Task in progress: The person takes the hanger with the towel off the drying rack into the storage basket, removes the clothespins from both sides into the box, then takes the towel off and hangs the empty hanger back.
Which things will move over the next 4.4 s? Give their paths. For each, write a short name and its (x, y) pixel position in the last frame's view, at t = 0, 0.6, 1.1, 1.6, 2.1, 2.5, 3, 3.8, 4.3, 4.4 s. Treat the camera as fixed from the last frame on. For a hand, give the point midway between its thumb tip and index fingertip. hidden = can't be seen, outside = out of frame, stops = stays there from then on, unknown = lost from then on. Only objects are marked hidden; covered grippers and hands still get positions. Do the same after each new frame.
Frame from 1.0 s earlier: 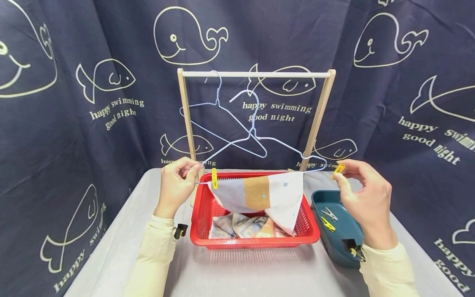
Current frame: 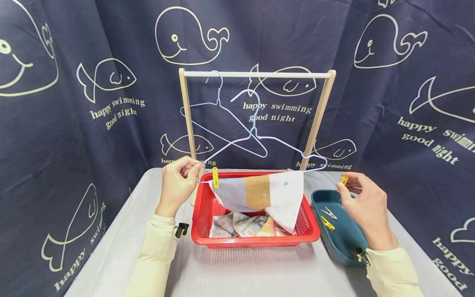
yellow clothespin: (344, 180) (340, 190) (339, 196) (339, 197) (331, 214) stops
right hand: (347, 180) (343, 190) (342, 196) (343, 198) (343, 198) (343, 197) (340, 187) (317, 174) (284, 167) (278, 167)

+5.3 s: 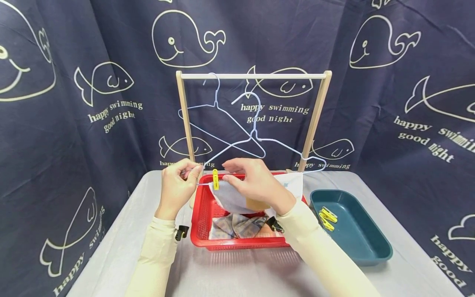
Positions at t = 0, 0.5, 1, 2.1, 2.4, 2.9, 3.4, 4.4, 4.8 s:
grey, mustard and white striped towel: (255, 204) (252, 206) (252, 206) (245, 207) (245, 207) (250, 205) (251, 205) (255, 198) (258, 196)
yellow clothespin: (215, 180) (216, 180) (216, 179) (218, 181) (219, 180) (219, 174) (221, 168) (248, 168) (267, 167)
right hand: (227, 174) (219, 175) (219, 176) (221, 173) (222, 172) (224, 168) (224, 166) (251, 165) (270, 165)

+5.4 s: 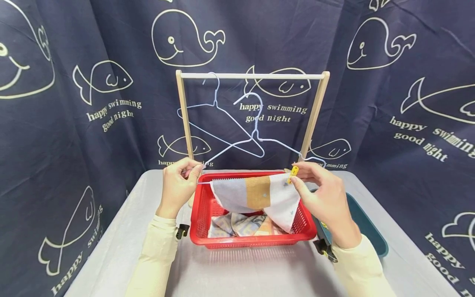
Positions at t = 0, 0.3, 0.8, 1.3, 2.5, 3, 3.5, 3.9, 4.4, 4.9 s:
light blue wire hanger: (255, 139) (255, 139) (255, 139) (255, 139) (255, 138) (255, 139) (255, 137) (253, 135) (250, 133) (245, 130)
yellow clothespin: (292, 174) (310, 176) (336, 178) (340, 186) (340, 214) stops
left hand: (205, 168) (205, 167) (205, 167) (206, 167) (206, 167) (205, 166) (205, 166) (202, 164) (197, 163) (193, 162)
right hand: (299, 173) (317, 176) (343, 175) (346, 183) (349, 200) (350, 199) (345, 192) (331, 185) (315, 179) (302, 176)

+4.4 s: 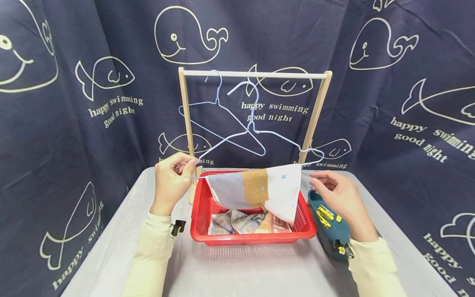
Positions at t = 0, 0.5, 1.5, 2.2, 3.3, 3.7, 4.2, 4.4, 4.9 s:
right hand: (316, 178) (302, 175) (288, 173) (283, 177) (282, 181) (281, 186) (283, 193) (283, 196) (284, 202)

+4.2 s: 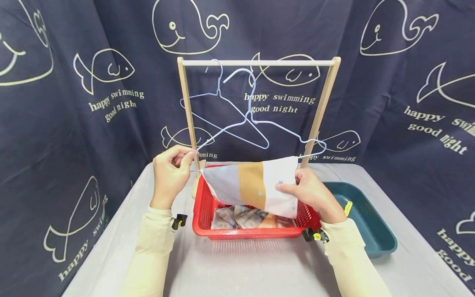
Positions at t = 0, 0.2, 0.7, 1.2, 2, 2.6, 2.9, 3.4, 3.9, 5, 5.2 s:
grey, mustard and white striped towel: (252, 185) (252, 185) (252, 186) (252, 188) (253, 191) (253, 191) (254, 192) stops
right hand: (287, 189) (287, 191) (288, 198) (291, 201) (291, 205) (287, 202) (286, 190) (285, 179) (284, 176) (283, 183) (283, 185)

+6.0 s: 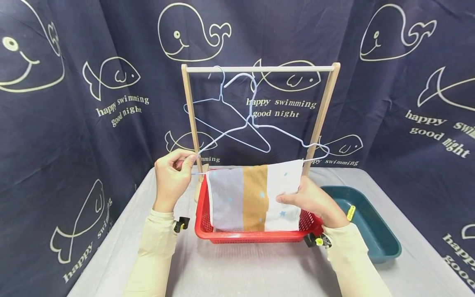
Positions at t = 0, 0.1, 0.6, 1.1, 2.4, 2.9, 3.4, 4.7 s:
right hand: (285, 196) (285, 197) (286, 198) (285, 197) (290, 176) (289, 177) (287, 179) (286, 186)

